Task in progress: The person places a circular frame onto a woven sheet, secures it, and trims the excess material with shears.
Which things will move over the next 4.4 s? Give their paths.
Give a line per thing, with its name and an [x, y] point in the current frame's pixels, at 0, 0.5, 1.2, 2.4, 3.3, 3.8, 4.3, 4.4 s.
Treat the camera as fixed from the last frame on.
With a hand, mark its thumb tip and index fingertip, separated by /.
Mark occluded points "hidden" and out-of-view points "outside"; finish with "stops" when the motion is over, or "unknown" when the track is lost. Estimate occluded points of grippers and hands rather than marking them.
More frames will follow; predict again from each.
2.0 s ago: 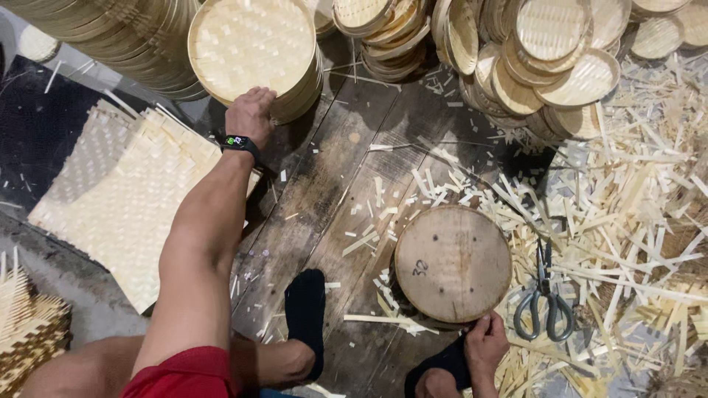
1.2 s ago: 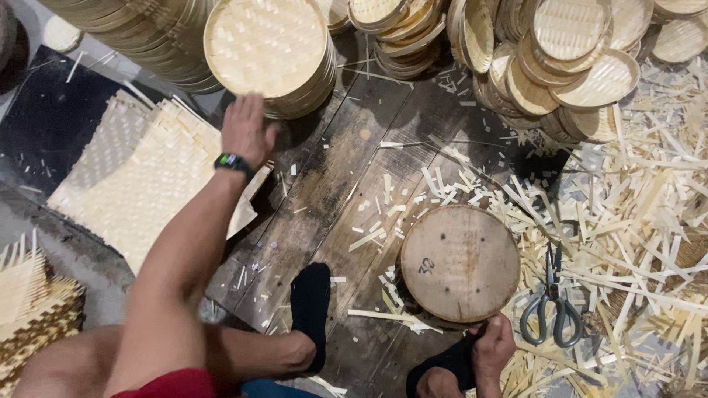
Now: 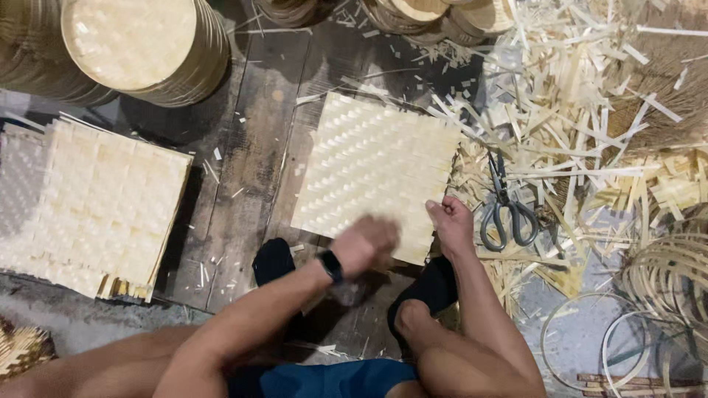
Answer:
circular bamboo hoop: hidden hidden hidden [606, 286] [448, 209] [434, 176] [422, 174] [430, 175]
left hand: [381, 238]/[387, 221] [326, 174]/[315, 173] [330, 171]/[323, 174] [367, 155]/[357, 139] [374, 135]/[382, 159] [350, 132]/[350, 154] [340, 124]/[348, 147] [333, 131]/[351, 151]
right hand: [430, 204]/[432, 204] [434, 205]/[438, 202] [439, 202]/[443, 200] [580, 321]/[577, 312] [561, 163]/[532, 170] [545, 169]/[522, 200] [537, 173]/[512, 200] [541, 174]/[516, 201]

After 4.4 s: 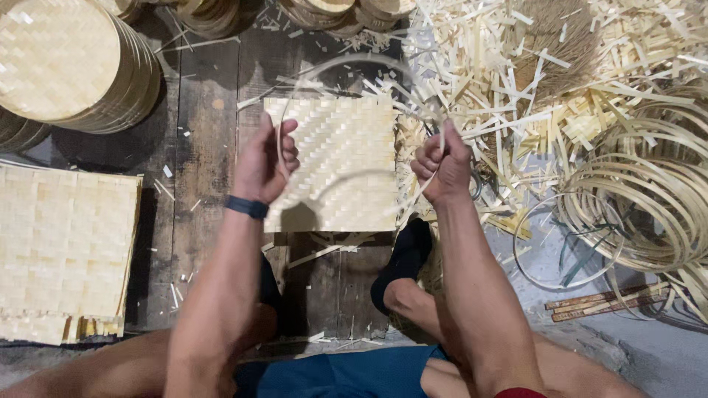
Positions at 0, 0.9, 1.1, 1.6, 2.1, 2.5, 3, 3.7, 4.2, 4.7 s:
circular bamboo hoop: [361, 142] [336, 159] [334, 161] [335, 162] [334, 163] [335, 168] [338, 158] [340, 161] [341, 167] [338, 170]
left hand: [264, 118]/[285, 133] [278, 164]/[272, 154] [279, 166]/[273, 157] [279, 167]/[272, 161] [277, 167]/[274, 161] [277, 167]/[273, 162] [335, 113]/[335, 102] [335, 108]/[337, 105] [339, 106]/[334, 116] [340, 107]/[332, 120]
right hand: [452, 120]/[439, 149] [391, 160]/[395, 155] [390, 162]/[393, 158] [390, 166]/[395, 162] [390, 167]/[396, 163] [390, 171]/[396, 168] [306, 226]/[307, 190] [314, 216]/[311, 185] [356, 117]/[362, 130] [371, 118]/[369, 142]

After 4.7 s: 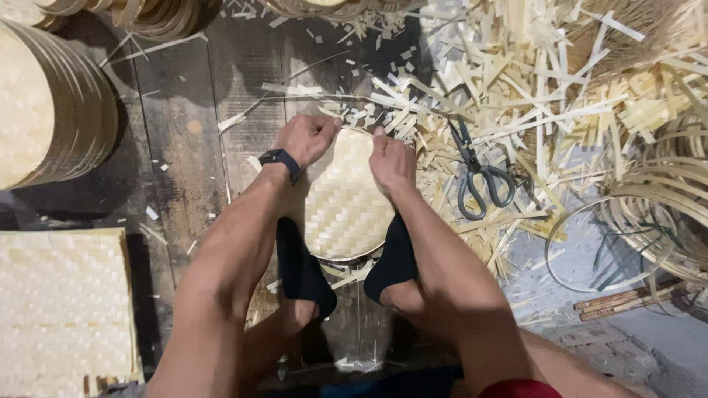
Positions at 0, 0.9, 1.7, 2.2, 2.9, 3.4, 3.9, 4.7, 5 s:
round wooden mold: hidden hidden hidden hidden hidden [359, 176] [346, 180] [355, 186] [348, 187]
woven bamboo sheet: [343, 195] [343, 195] [327, 178] [329, 174] [335, 191] [358, 172] [344, 177] [353, 185] [346, 185]
circular bamboo hoop: [343, 195] [342, 196] [328, 180] [329, 177] [336, 193] [359, 176] [346, 180] [355, 186] [348, 187]
metal shears: [477, 171] [477, 171] [477, 171] [477, 171] [477, 171] [477, 171] [477, 171] [466, 179] [457, 214]
left hand: [338, 121]/[330, 133] [292, 139]/[294, 148] [305, 240]/[309, 238] [307, 230]/[311, 229] [271, 170]/[271, 168] [274, 163]/[282, 165] [374, 156]/[317, 150] [392, 186]/[324, 150] [385, 203]/[327, 155]
right hand: [378, 129]/[376, 154] [312, 266]/[306, 229] [385, 216]/[375, 210] [387, 211]/[381, 213] [401, 198]/[406, 184] [448, 167]/[427, 166] [537, 157]/[516, 152] [463, 215]/[474, 202] [448, 229]/[468, 223]

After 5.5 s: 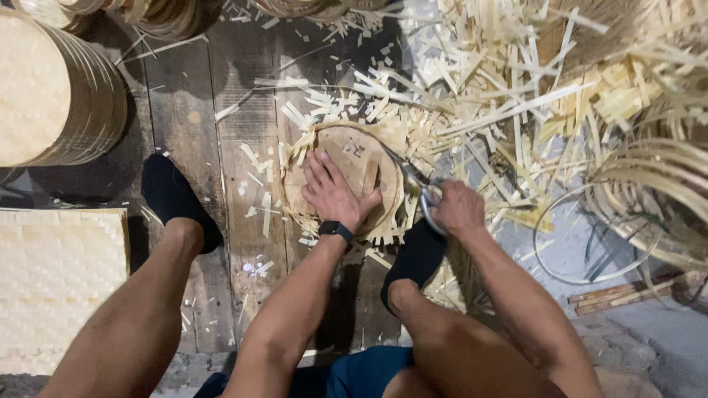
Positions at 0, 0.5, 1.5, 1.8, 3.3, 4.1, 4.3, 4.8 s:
round wooden mold: [342, 180] [345, 183] [348, 188] [350, 192] [349, 196] [344, 196] stops
woven bamboo sheet: [342, 180] [345, 183] [348, 190] [350, 192] [347, 196] [342, 196] stops
circular bamboo hoop: [342, 180] [345, 183] [348, 188] [350, 192] [349, 196] [344, 196] stops
metal shears: [418, 185] [415, 174] [403, 162] [424, 172] [422, 172] [406, 168] [408, 175] [410, 173]
left hand: [377, 195]/[318, 152] [377, 199]/[323, 151] [367, 219]/[344, 153] [387, 209]/[333, 162] [381, 185]/[325, 164] [380, 209]/[348, 166] [378, 217]/[353, 171] [380, 223]/[352, 170]
right hand: [426, 196]/[439, 188] [422, 184]/[442, 169] [430, 181]/[439, 165] [454, 178]/[456, 170] [434, 182]/[445, 169] [425, 174]/[430, 163] [424, 188]/[438, 176] [423, 176]/[432, 169]

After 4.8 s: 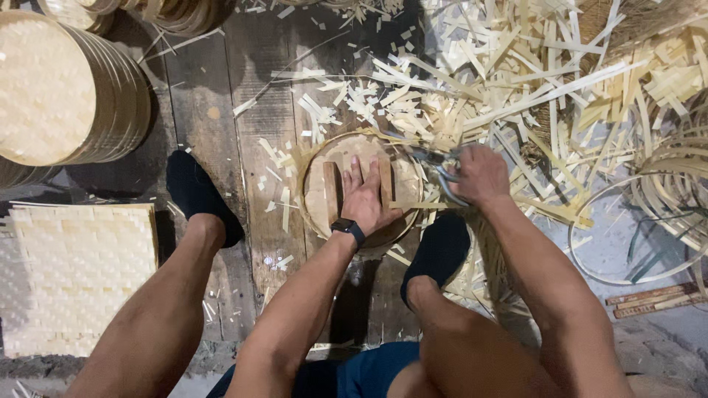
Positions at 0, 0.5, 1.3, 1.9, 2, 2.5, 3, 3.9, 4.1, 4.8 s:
metal shears: [433, 161] [433, 161] [413, 155] [433, 160] [431, 159] [441, 171] [435, 161] [491, 136] stops
left hand: [400, 214]/[371, 159] [382, 224]/[380, 170] [371, 227]/[390, 195] [367, 237]/[379, 220] [366, 235]/[378, 222] [392, 189]/[349, 165] [398, 198]/[359, 157] [368, 145]/[361, 127] [384, 137]/[377, 132] [362, 132]/[357, 128]
right hand: [446, 164]/[457, 157] [437, 167]/[455, 164] [435, 160]/[447, 155] [451, 166]/[460, 160] [448, 165]/[461, 157] [449, 176]/[454, 160] [448, 168]/[460, 160] [479, 170]/[511, 161] [425, 189]/[429, 184] [417, 195]/[427, 192]

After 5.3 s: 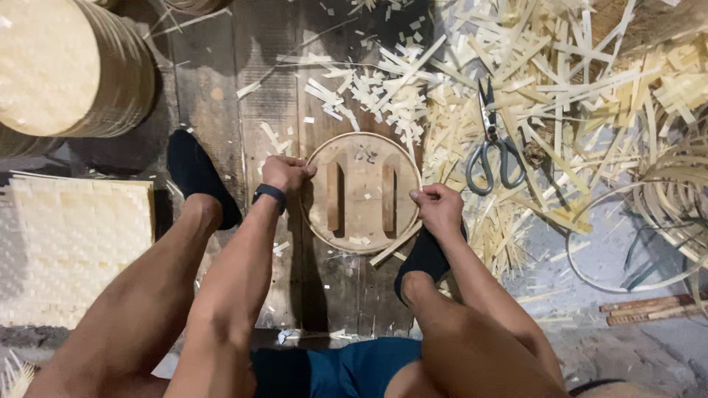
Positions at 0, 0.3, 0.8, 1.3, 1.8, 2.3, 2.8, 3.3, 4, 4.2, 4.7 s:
round wooden mold: [362, 191] [362, 163] [353, 155] [400, 172] [414, 196] [405, 172] [386, 164] [368, 157] stops
woven bamboo sheet: hidden hidden hidden [391, 157] [289, 130] [341, 161] [354, 160] [224, 105] [23, 56] [26, 58] [41, 59]
circular bamboo hoop: [362, 191] [362, 164] [353, 155] [391, 157] [289, 130] [341, 161] [354, 160] [224, 105] [23, 56] [26, 58] [41, 59]
left hand: [312, 171]/[302, 169] [311, 191]/[316, 193] [313, 180]/[308, 169] [361, 164]/[364, 142] [210, 96]/[226, 104] [282, 107]/[291, 117] [398, 224]/[402, 191] [227, 194]/[236, 180] [111, 121]/[96, 93] [114, 127]/[100, 96] [108, 167]/[90, 139]
right hand: [414, 193]/[421, 192] [409, 197]/[407, 205] [409, 186]/[407, 191] [393, 174]/[390, 163] [443, 211]/[431, 183] [437, 182]/[408, 181] [447, 197]/[435, 193] [448, 190]/[438, 188] [448, 180]/[439, 183] [448, 180]/[440, 184] [452, 181]/[445, 187]

